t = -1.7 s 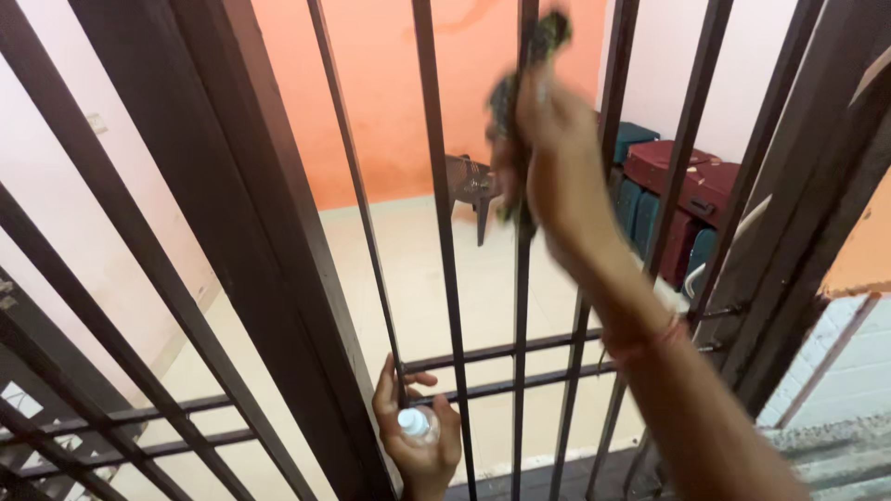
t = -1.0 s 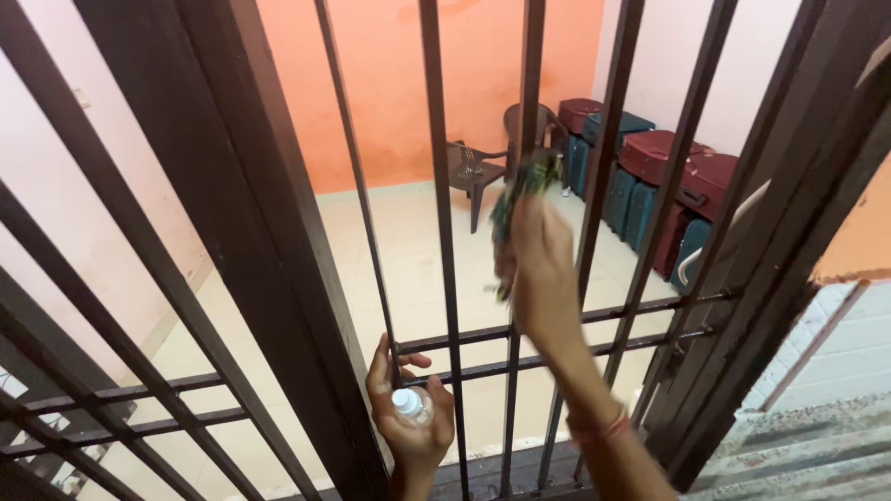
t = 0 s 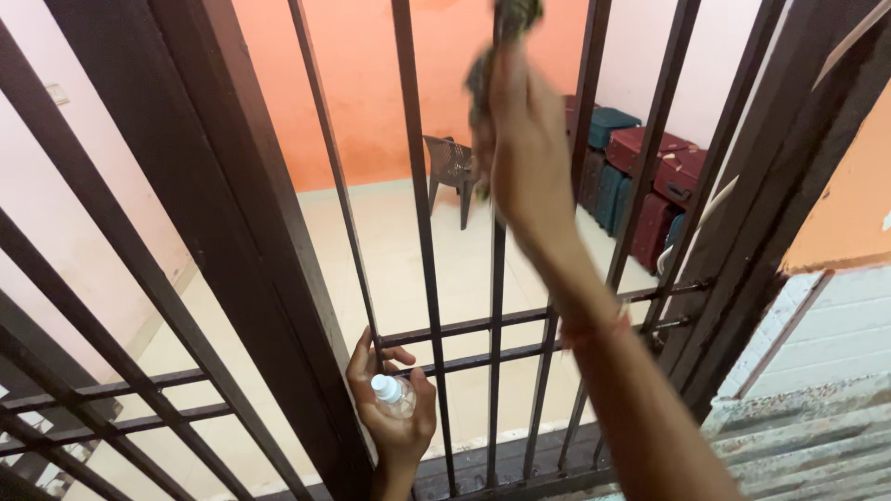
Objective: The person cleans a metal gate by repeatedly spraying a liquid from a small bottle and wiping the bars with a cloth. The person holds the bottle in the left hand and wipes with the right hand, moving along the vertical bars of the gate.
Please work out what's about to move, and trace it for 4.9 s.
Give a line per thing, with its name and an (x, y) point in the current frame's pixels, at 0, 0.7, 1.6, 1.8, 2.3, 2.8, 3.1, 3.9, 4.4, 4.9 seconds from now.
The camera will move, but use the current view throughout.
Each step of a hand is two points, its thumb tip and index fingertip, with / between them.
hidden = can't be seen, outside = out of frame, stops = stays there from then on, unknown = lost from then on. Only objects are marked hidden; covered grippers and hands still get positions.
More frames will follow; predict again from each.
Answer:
green patterned cloth: (496, 67) (495, 110) (484, 271) (487, 180) (489, 119) (486, 261) (483, 97) (486, 235) (480, 89) (485, 257)
right hand: (508, 56)/(475, 112) (512, 92)/(479, 139) (493, 257)/(474, 291) (502, 170)/(478, 215) (505, 106)/(473, 151) (495, 250)/(476, 280) (503, 4)/(484, 60) (498, 230)/(470, 253) (510, 62)/(478, 136) (494, 246)/(471, 279)

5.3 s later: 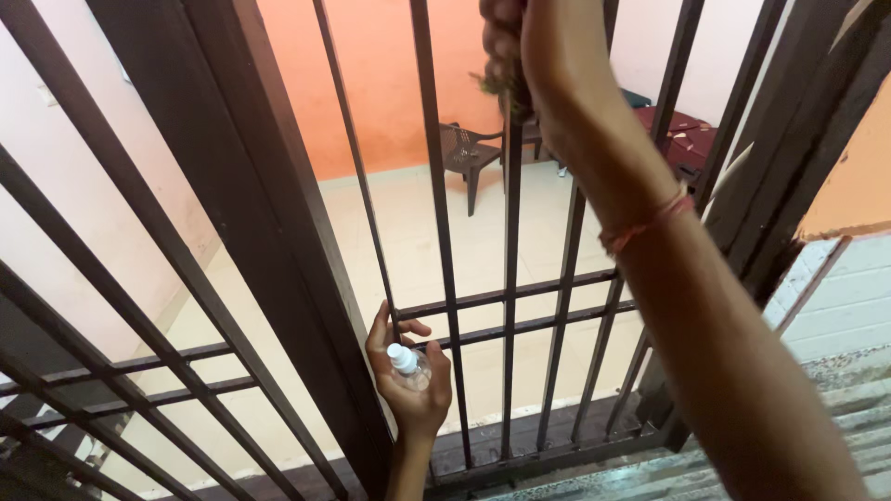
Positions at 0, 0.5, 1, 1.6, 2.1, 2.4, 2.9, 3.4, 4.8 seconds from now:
small clear spray bottle: (411, 367) (409, 369) (409, 371) (447, 400) (469, 447) (438, 453) (435, 437) (389, 410) (482, 441)
green patterned cloth: (507, 77) (505, 243) (498, 46) (509, 364) (530, 412) (520, 407) (475, 401) (410, 377) (434, 414)
left hand: (435, 340)/(387, 303) (431, 343)/(385, 305) (432, 342)/(385, 305) (484, 373)/(434, 336) (503, 419)/(489, 401) (474, 420)/(455, 402) (483, 447)/(466, 368) (417, 392)/(399, 362) (488, 415)/(457, 417)
right hand: outside/(521, 14) (516, 234)/(493, 265) outside/(496, 17) (525, 344)/(507, 332) (538, 359)/(511, 367) (557, 352)/(527, 353) (503, 381)/(483, 390) (405, 483)/(429, 395) (503, 444)/(507, 349)

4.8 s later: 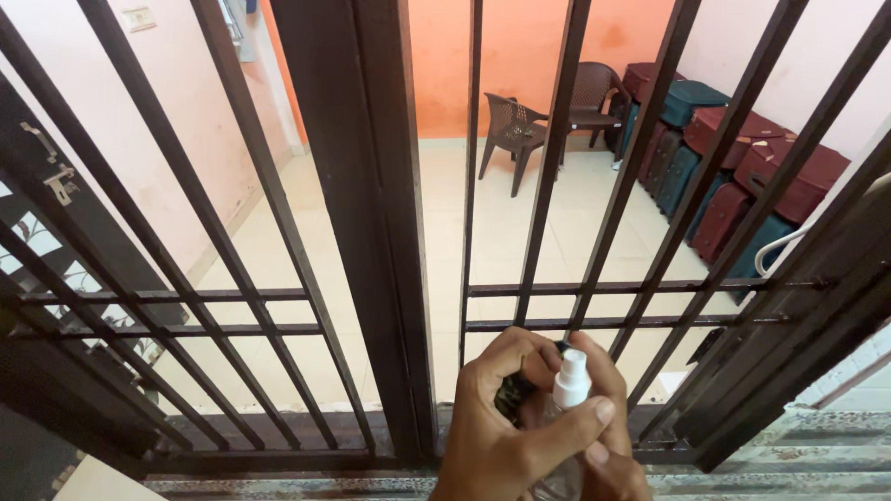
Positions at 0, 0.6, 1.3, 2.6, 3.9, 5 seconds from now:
small clear spray bottle: (564, 431) (574, 435) (584, 404) (564, 254) outside (686, 139)
green patterned cloth: (515, 395) (527, 391) (480, 370) (475, 393) stops
left hand: (595, 411)/(554, 406) (580, 395)/(570, 379) (517, 346)/(494, 321) (461, 370)/(459, 361) stops
right hand: (580, 437)/(584, 342) (600, 401)/(589, 343) (592, 368)/(609, 311) (552, 234)/(583, 209) outside (660, 101)/(698, 54)

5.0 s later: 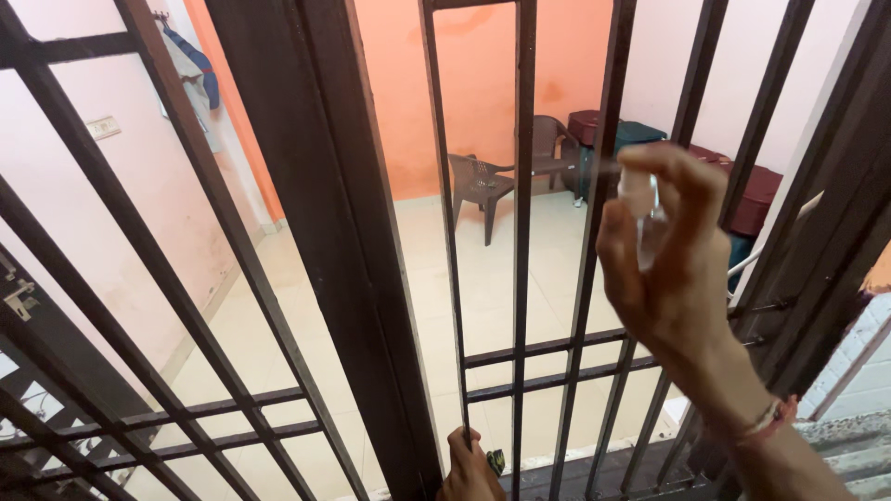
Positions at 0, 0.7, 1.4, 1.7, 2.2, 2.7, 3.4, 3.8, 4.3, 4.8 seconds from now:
small clear spray bottle: (645, 220) (605, 387) (515, 474) (534, 448) (479, 449) (480, 424) (476, 420) (475, 420) (477, 427) (471, 409)
green patterned cloth: (494, 462) (500, 482) outside (524, 485) (593, 395) (536, 324) (501, 277) (501, 70) (506, 269) (506, 143)
left hand: (476, 448)/(470, 436) (474, 453)/(465, 428) (487, 452)/(517, 432) (463, 431)/(516, 412) (461, 405)/(480, 400) (484, 394)/(474, 360) (488, 399)/(488, 401) (490, 396)/(488, 401) (482, 405)/(471, 370) (487, 389)/(454, 344)
right hand: (616, 191)/(639, 155) (591, 383)/(599, 352) (527, 483)/(547, 428) outside/(527, 449) (615, 401)/(624, 393) (531, 346)/(541, 302) (527, 274)/(506, 283) (538, 16)/(512, 91) (533, 253)/(496, 260) (537, 119)/(500, 136)

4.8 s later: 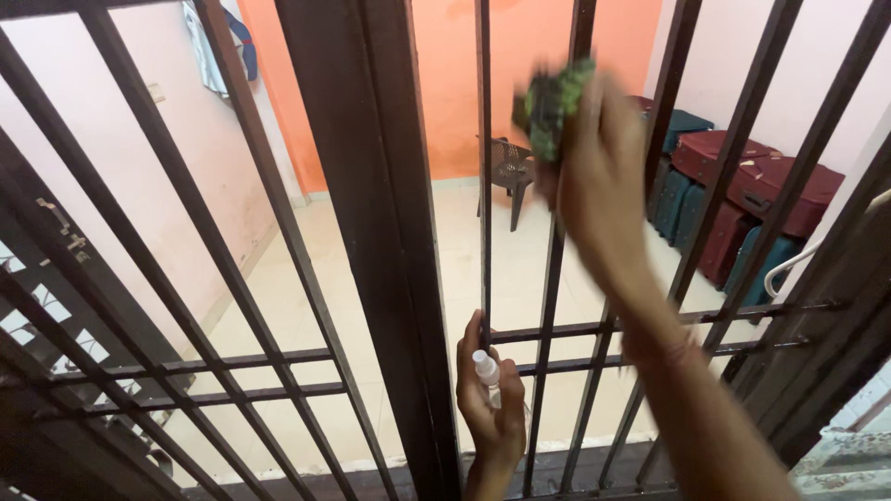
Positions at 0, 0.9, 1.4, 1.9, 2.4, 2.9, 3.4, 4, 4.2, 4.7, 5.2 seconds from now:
small clear spray bottle: (491, 383) (508, 300) (516, 293) (496, 320) (503, 348) (507, 350) (496, 362) stops
green patterned cloth: (550, 109) (545, 267) (580, 3) (548, 259) (541, 176) (557, 57) (547, 274) (548, 96) (573, 19) (544, 182) (530, 256)
left hand: (509, 364)/(479, 318) (533, 287)/(503, 215) (538, 290)/(458, 209) (511, 290)/(476, 224) (527, 331)/(480, 276) (523, 344)/(478, 283) (517, 349)/(482, 286) (517, 348)/(483, 291) stops
right hand: (587, 82)/(545, 102) (568, 252)/(531, 241) outside/(553, 35) (570, 249)/(532, 239) (547, 192)/(585, 143) (604, 42)/(545, 53) (566, 264)/(534, 252) (589, 72)/(547, 80) (584, 24)/(570, 56) (567, 186)/(552, 150) (564, 234)/(533, 246)

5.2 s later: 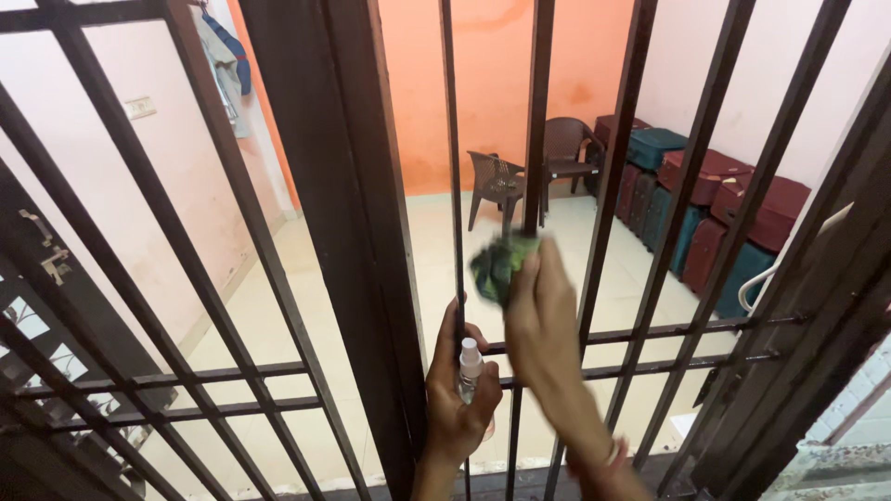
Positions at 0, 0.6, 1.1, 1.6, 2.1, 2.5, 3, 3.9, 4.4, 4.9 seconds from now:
small clear spray bottle: (471, 376) (471, 376) (470, 383) (468, 383) (467, 393) stops
green patterned cloth: (503, 267) (529, 87) (504, 303) (518, 26) (517, 265) (500, 265) (527, 42) (511, 341) (522, 70) (528, 233)
left hand: (491, 362)/(455, 305) (490, 368)/(455, 305) (489, 365)/(455, 306) (486, 371)/(453, 304) (483, 368)/(460, 305) (480, 367)/(452, 305) (477, 370)/(455, 307) (477, 379)/(459, 311) (480, 368)/(456, 306) (481, 367)/(457, 307)
right hand: (533, 246)/(506, 258) (554, 84)/(518, 133) (529, 291)/(500, 307) outside/(511, 50) (539, 259)/(504, 255) (525, 251)/(494, 257) (555, 31)/(509, 64) (518, 361)/(532, 319) (542, 31)/(500, 49) (516, 254)/(503, 249)

